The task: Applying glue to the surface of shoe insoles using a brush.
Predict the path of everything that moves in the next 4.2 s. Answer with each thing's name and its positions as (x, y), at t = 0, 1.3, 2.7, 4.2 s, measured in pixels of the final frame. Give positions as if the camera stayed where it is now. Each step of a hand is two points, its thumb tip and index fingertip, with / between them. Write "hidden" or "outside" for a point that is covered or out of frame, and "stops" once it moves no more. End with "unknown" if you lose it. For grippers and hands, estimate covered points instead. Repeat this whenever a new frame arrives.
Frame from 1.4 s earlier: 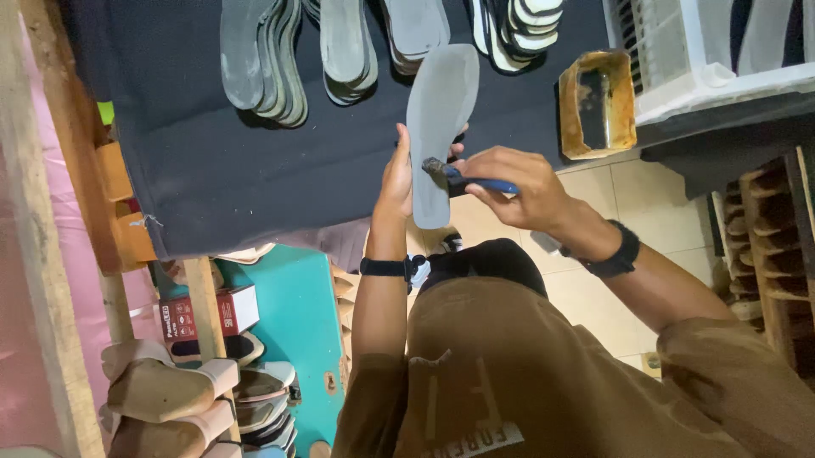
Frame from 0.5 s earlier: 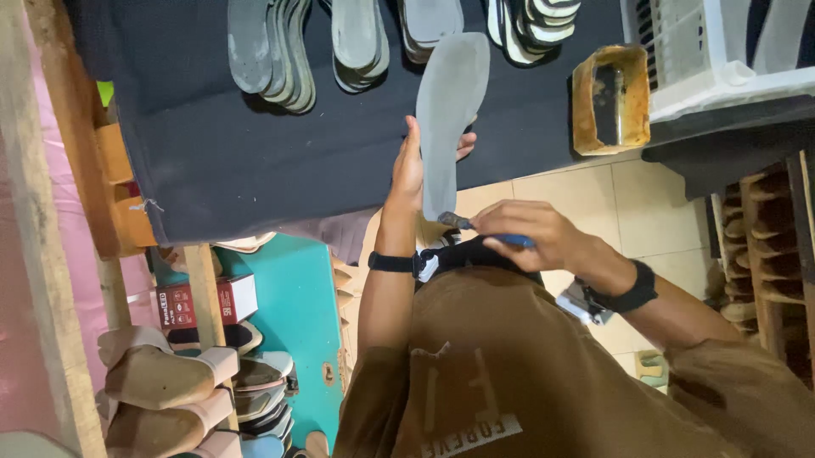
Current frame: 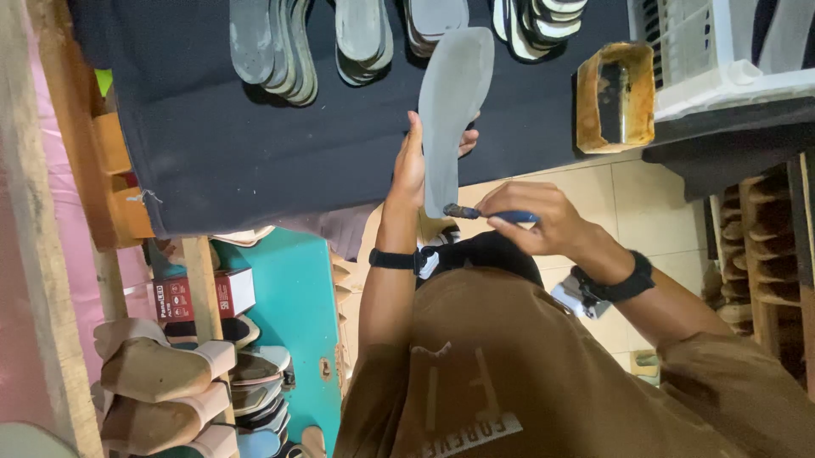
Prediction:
blue-handled glue brush: (490, 215) (475, 219) (510, 131) (472, 233)
left hand: (407, 111)/(456, 104) (413, 112)/(462, 104) (425, 122)/(454, 112) (401, 123)/(447, 121)
right hand: (491, 219)/(489, 212) (479, 221)/(474, 213) (484, 140)/(481, 133) (444, 245)/(438, 242)

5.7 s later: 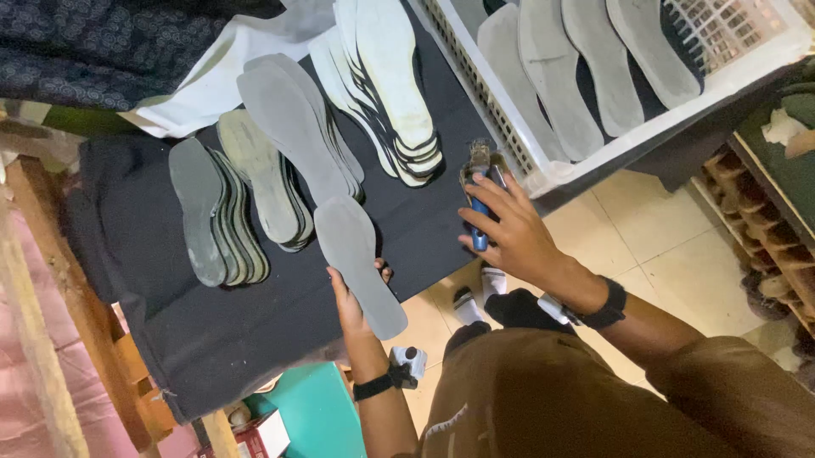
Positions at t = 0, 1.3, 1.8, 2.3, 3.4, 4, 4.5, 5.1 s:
blue-handled glue brush: (479, 197) (488, 183) stops
gray shoe insole: (359, 265) (583, 286) (520, 90) (493, 5) (455, 8) (454, 8) (448, 24) (495, 4)
left hand: (325, 268)/(361, 248) (436, 290)/(464, 267) (357, 289)/(366, 273) (370, 274)/(374, 262) (370, 264)/(372, 254) (363, 263)/(365, 252) (358, 264)/(363, 252) (362, 248)/(372, 236)
right hand: (464, 237)/(464, 213) (692, 219)/(677, 198) unknown

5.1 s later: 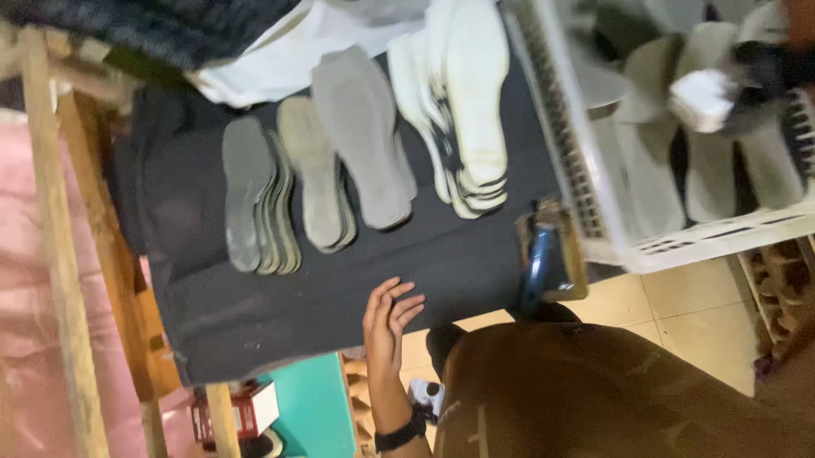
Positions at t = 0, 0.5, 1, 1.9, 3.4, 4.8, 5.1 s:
blue-handled glue brush: (541, 254) (541, 254) (541, 254) (541, 254) (554, 290) (607, 326) (605, 330)
gray shoe insole: (363, 137) (363, 137) (372, 161) (350, 330) (416, 319) (401, 317) (387, 316)
left hand: (384, 294)/(397, 280) (312, 338)/(326, 324) (284, 358)/(299, 343) (337, 388)/(348, 343) (401, 328)/(438, 316) (375, 332)/(421, 306) (369, 339)/(409, 302)
right hand: (681, 33)/(681, 19) (403, 204)/(408, 182) (364, 244)/(380, 221) (400, 390)/(424, 380) (540, 361)/(542, 341) (604, 345)/(619, 346) (606, 342)/(618, 346)

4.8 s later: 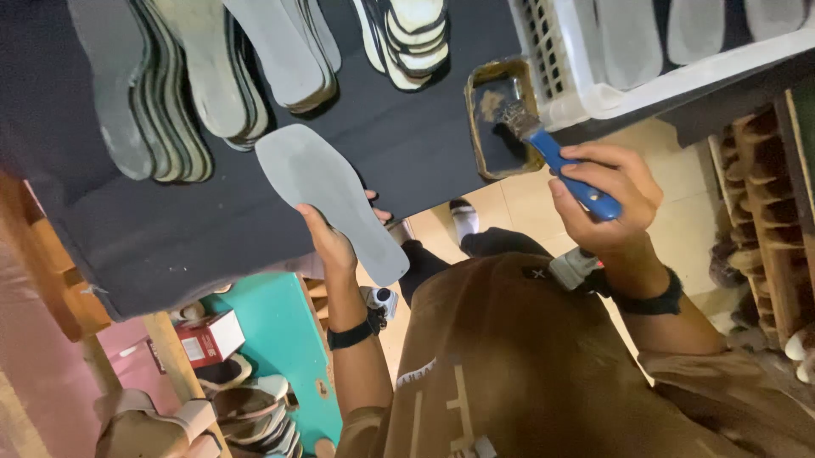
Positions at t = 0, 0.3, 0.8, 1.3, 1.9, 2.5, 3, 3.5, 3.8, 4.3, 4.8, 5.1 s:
blue-handled glue brush: (560, 162) (549, 162) (543, 164) (625, 182) (551, 170) (528, 159) (571, 183) (434, 231) (313, 234) (321, 259) (353, 281) (353, 248)
gray shoe insole: (334, 201) (314, 193) (297, 180) (393, 152) (318, 192) (333, 211) (343, 213) (350, 206) (347, 201) (349, 205) (345, 210) (355, 210)
left hand: (293, 209)/(353, 183) (277, 211)/(336, 177) (254, 205)/(301, 159) (261, 215)/(313, 164) (286, 218)/(352, 188) (296, 226)/(358, 195) (293, 223)/(368, 196) (302, 206)/(373, 187) (304, 203)/(368, 186) (307, 203)/(360, 177) (302, 204)/(356, 187) (315, 199)/(368, 191)
right hand: (553, 177)/(569, 169) (559, 181)/(571, 176) (566, 194)/(601, 181) (555, 195)/(590, 183) (554, 182)/(574, 171) (527, 169)/(536, 157) (582, 183)/(610, 173) (452, 221)/(460, 211) (342, 240)/(325, 231) (345, 256)/(332, 244) (368, 279)/(355, 270) (369, 255)/(354, 249)

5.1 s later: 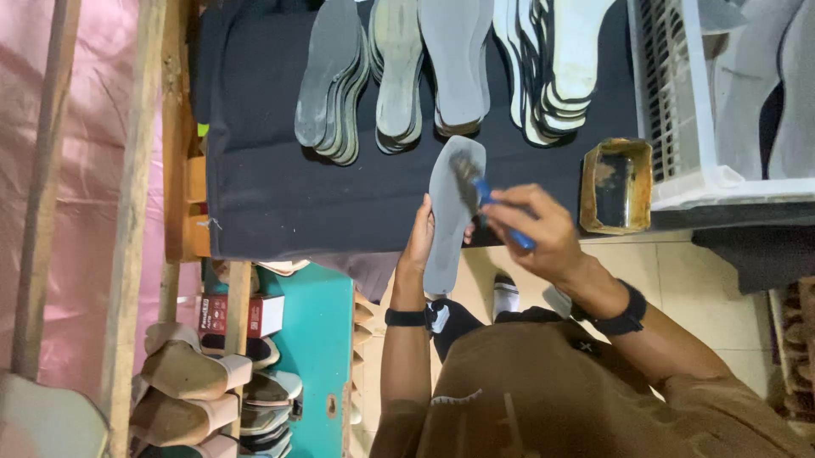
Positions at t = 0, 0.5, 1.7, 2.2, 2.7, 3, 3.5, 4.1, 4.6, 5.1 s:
blue-handled glue brush: (492, 204) (511, 192) (490, 202) (481, 216) (465, 258) (472, 221) (469, 216) (469, 235) (464, 244) (462, 247)
gray shoe insole: (451, 214) (453, 215) (457, 212) (458, 213) (460, 200) (454, 198) (448, 190) stops
left hand: (425, 195)/(466, 203) (430, 195)/(475, 207) (432, 192)/(475, 210) (433, 189)/(477, 199) (435, 184)/(476, 193) (427, 183)/(471, 186) (421, 180)/(461, 177) stops
right hand: (491, 220)/(488, 207) (509, 207)/(509, 195) (488, 212)/(486, 205) (480, 227)/(479, 216) (468, 269)/(463, 259) (477, 233)/(471, 226) (476, 226)/(473, 221) (474, 238)/(474, 234) (465, 251)/(464, 248) (464, 251)/(463, 248)

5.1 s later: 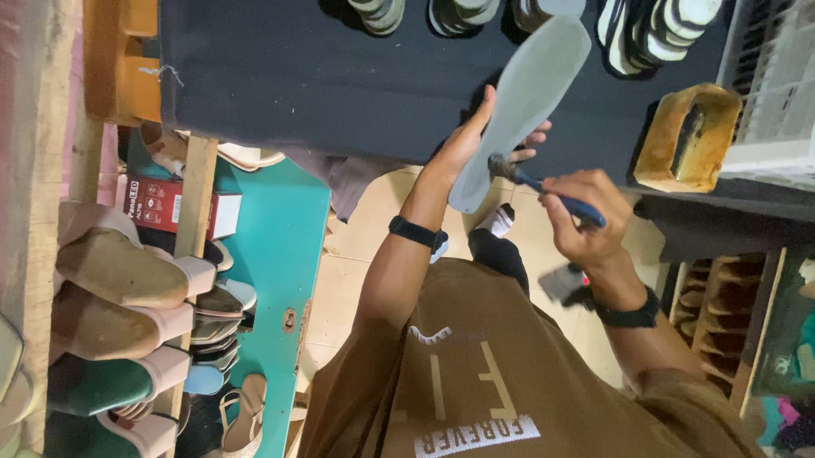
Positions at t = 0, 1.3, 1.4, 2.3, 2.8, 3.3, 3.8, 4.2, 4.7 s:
blue-handled glue brush: (545, 191) (511, 217) (529, 201) (623, 127) (587, 182) (582, 151) (606, 150) (528, 227) (534, 233)
gray shoe insole: (516, 112) (517, 113) (518, 111) (513, 123) (522, 126) (517, 131) (508, 121) stops
left hand: (485, 87)/(539, 105) (486, 89)/(536, 103) (488, 90)/(539, 106) (486, 94)/(537, 123) (501, 94)/(551, 131) (493, 96)/(540, 142) (482, 94)/(529, 118) (481, 96)/(535, 122) (477, 97)/(530, 118)
right hand: (544, 196)/(547, 192) (512, 219)/(514, 217) (534, 201)/(533, 198) (617, 129)/(626, 120) (574, 195)/(580, 179) (572, 196)/(585, 159) (590, 170)/(601, 155) (516, 242)/(522, 227) (524, 249)/(529, 238)

